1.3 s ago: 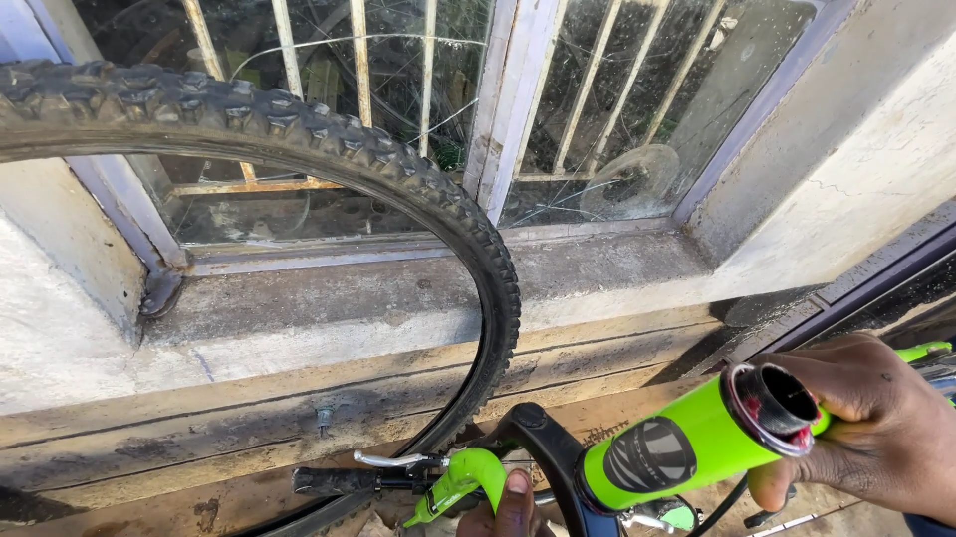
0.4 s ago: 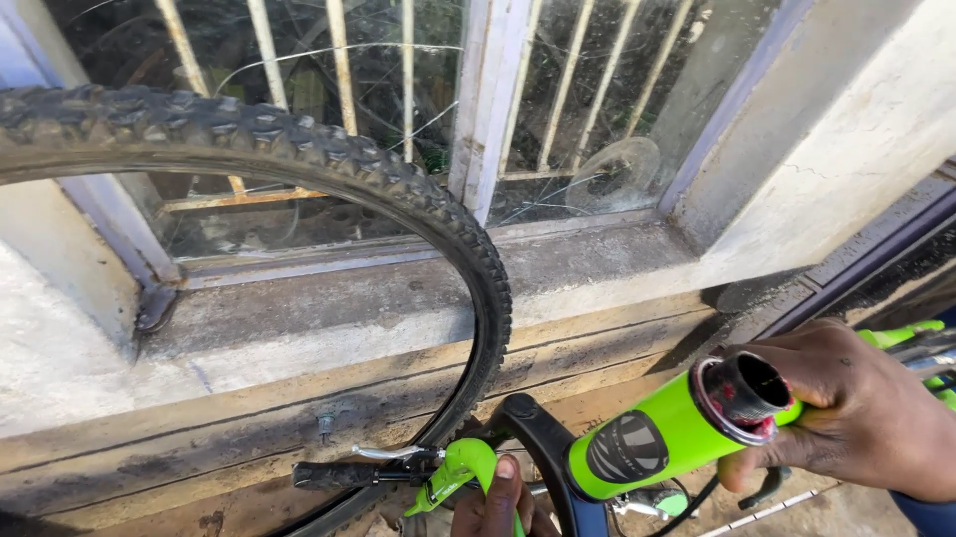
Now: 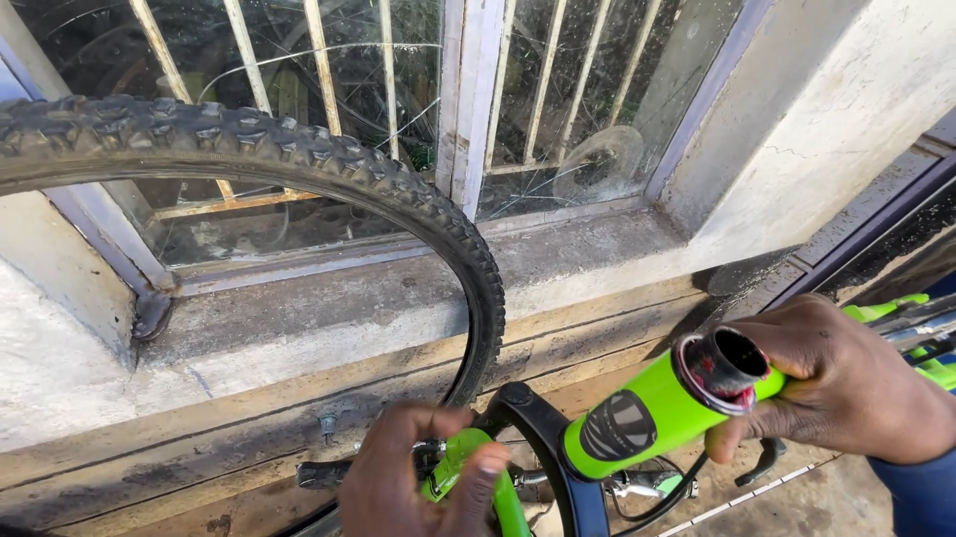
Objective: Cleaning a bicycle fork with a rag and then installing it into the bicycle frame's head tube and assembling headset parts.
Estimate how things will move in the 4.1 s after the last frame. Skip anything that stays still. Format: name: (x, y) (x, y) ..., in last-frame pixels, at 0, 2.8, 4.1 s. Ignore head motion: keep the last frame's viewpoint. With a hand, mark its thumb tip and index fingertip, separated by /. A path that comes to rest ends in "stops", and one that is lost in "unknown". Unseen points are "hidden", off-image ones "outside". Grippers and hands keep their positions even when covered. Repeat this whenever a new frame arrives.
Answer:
lime green bicycle frame: (672, 406) (751, 355) (662, 374)
left hand: (511, 446)/(473, 439) (737, 422)/(762, 341) (725, 425)/(715, 368)
right hand: (714, 437)/(694, 427) (884, 534)/(826, 488) (740, 363)/(661, 240)

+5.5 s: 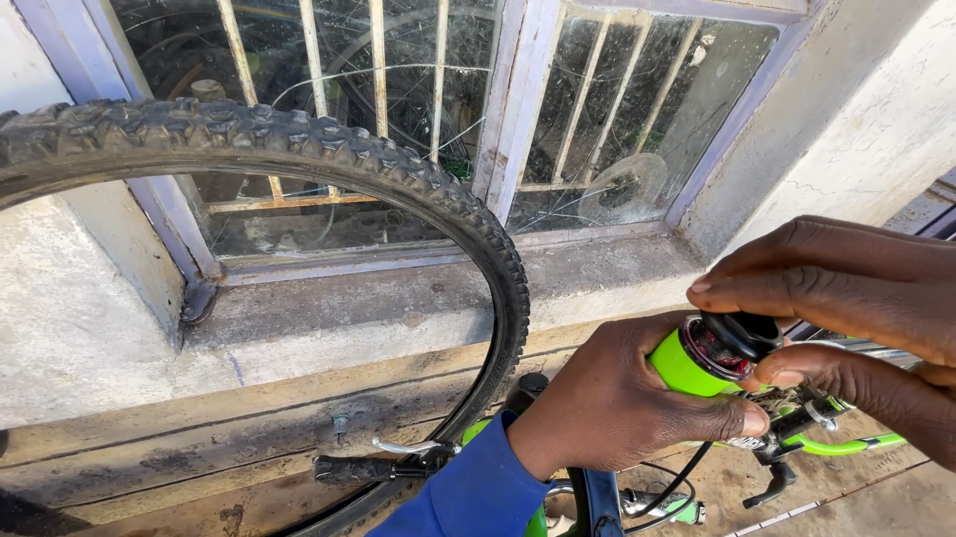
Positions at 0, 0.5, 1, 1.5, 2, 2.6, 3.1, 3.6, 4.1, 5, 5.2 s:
right hand: (767, 361)/(689, 281) (762, 356)/(686, 285) (744, 405)/(685, 259) (738, 364)/(694, 291) (767, 379)/(686, 269) (747, 373)/(690, 277) (769, 366)/(677, 282) (744, 368)/(705, 283) (768, 351)/(695, 332) (755, 362)/(686, 281) (758, 360)/(696, 272)

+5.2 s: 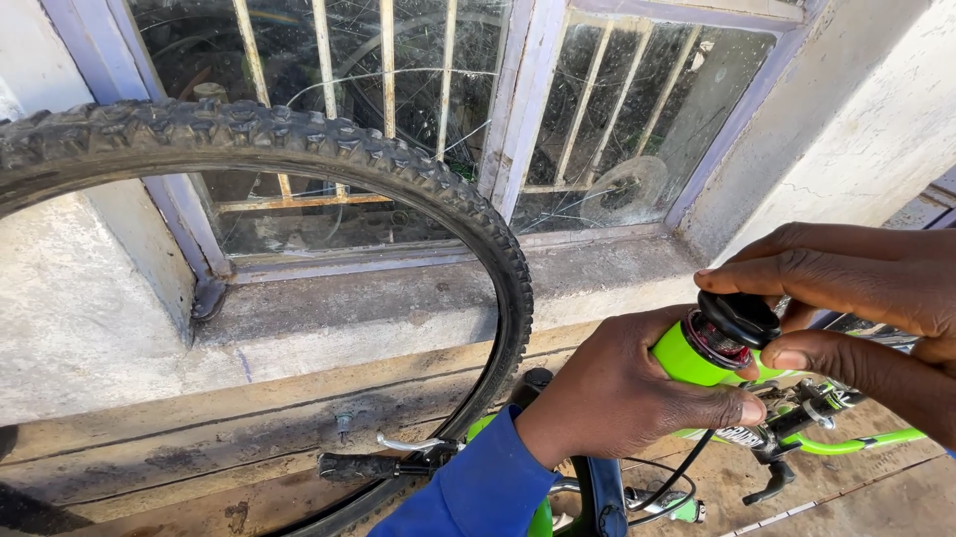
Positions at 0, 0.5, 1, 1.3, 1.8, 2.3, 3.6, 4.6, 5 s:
lime green bicycle frame: (693, 367) (693, 366) (695, 367) (685, 369) (706, 373) (678, 406) (703, 407) (705, 398) (681, 400)
black threaded headset ring: (738, 315) (736, 313) (733, 315) (733, 315) (759, 284) (762, 299) (750, 313) (758, 305) (765, 306)
left hand: (756, 408)/(748, 362) (753, 410)/(741, 364) (753, 409)/(743, 366) (758, 394)/(745, 361) (878, 273)/(789, 226) (817, 270)/(801, 240) (848, 317)/(803, 282) (803, 320)/(780, 251) (784, 300)/(772, 239)
right hand: (759, 350)/(699, 267) (760, 351)/(703, 245) (801, 259)/(736, 256) (724, 259)/(687, 291) (726, 300)/(695, 308) (726, 304)/(684, 294) (712, 295)/(710, 323) (703, 287)/(725, 324) (707, 296)/(711, 322)

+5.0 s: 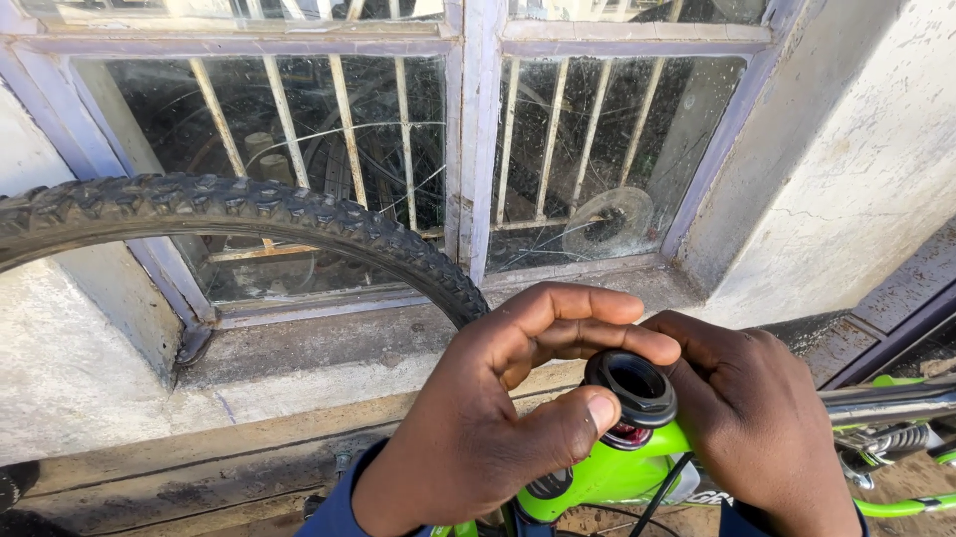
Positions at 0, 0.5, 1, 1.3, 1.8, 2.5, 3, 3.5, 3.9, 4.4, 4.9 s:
lime green bicycle frame: (620, 471) (607, 454) (633, 482) (641, 475) (606, 448) (602, 437) (598, 447) (603, 450) stops
black threaded headset ring: (630, 386) (631, 387) (630, 385) (630, 381) (631, 380) (631, 380) (634, 385) (626, 401) (649, 380) (646, 389) (652, 375)
left hand: (609, 392)/(639, 309) (665, 425)/(651, 327) (665, 420)/(656, 346) (663, 418)/(640, 330) (694, 464)/(631, 421) (672, 453)/(637, 422) (669, 454)/(612, 451) (675, 463)/(633, 429) (679, 459)/(620, 453) (683, 461)/(611, 456) (673, 461)/(635, 436)
right hand: (647, 353)/(657, 380) (650, 351)/(654, 380) (645, 348)/(656, 379) (645, 343)/(662, 384) (649, 330)/(626, 352) (725, 410)/(662, 316) (653, 427)/(586, 324) (663, 411)/(579, 371) (658, 426)/(611, 338) (648, 462)/(586, 329) (647, 422)/(641, 363)

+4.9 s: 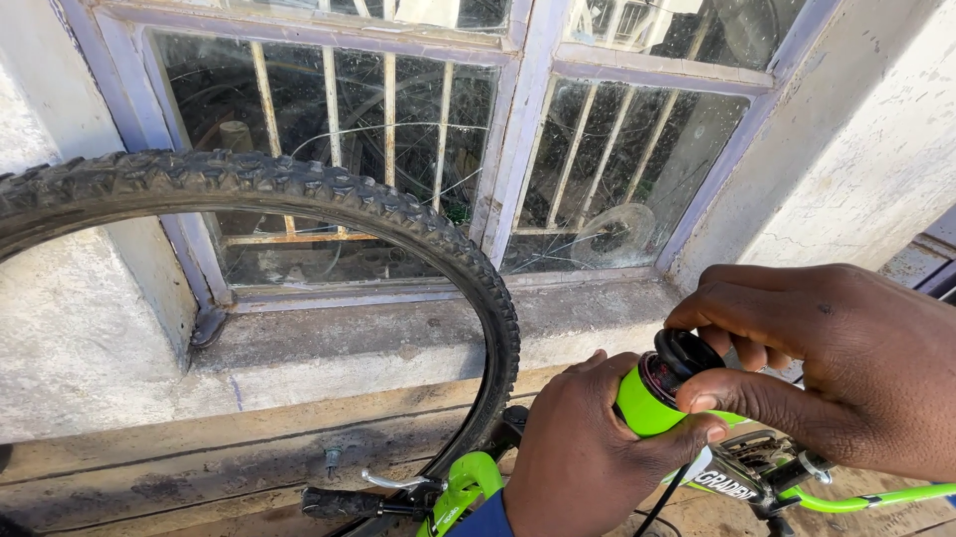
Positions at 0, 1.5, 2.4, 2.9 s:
black threaded headset ring: (689, 355) (715, 354) (709, 350) (720, 357)
left hand: (716, 423)/(674, 407) (697, 424)/(655, 410) (706, 425)/(657, 419) (698, 425)/(659, 402)
right hand: (687, 393)/(674, 347) (728, 409)/(675, 307) (701, 388)/(697, 335) (743, 404)/(674, 309)

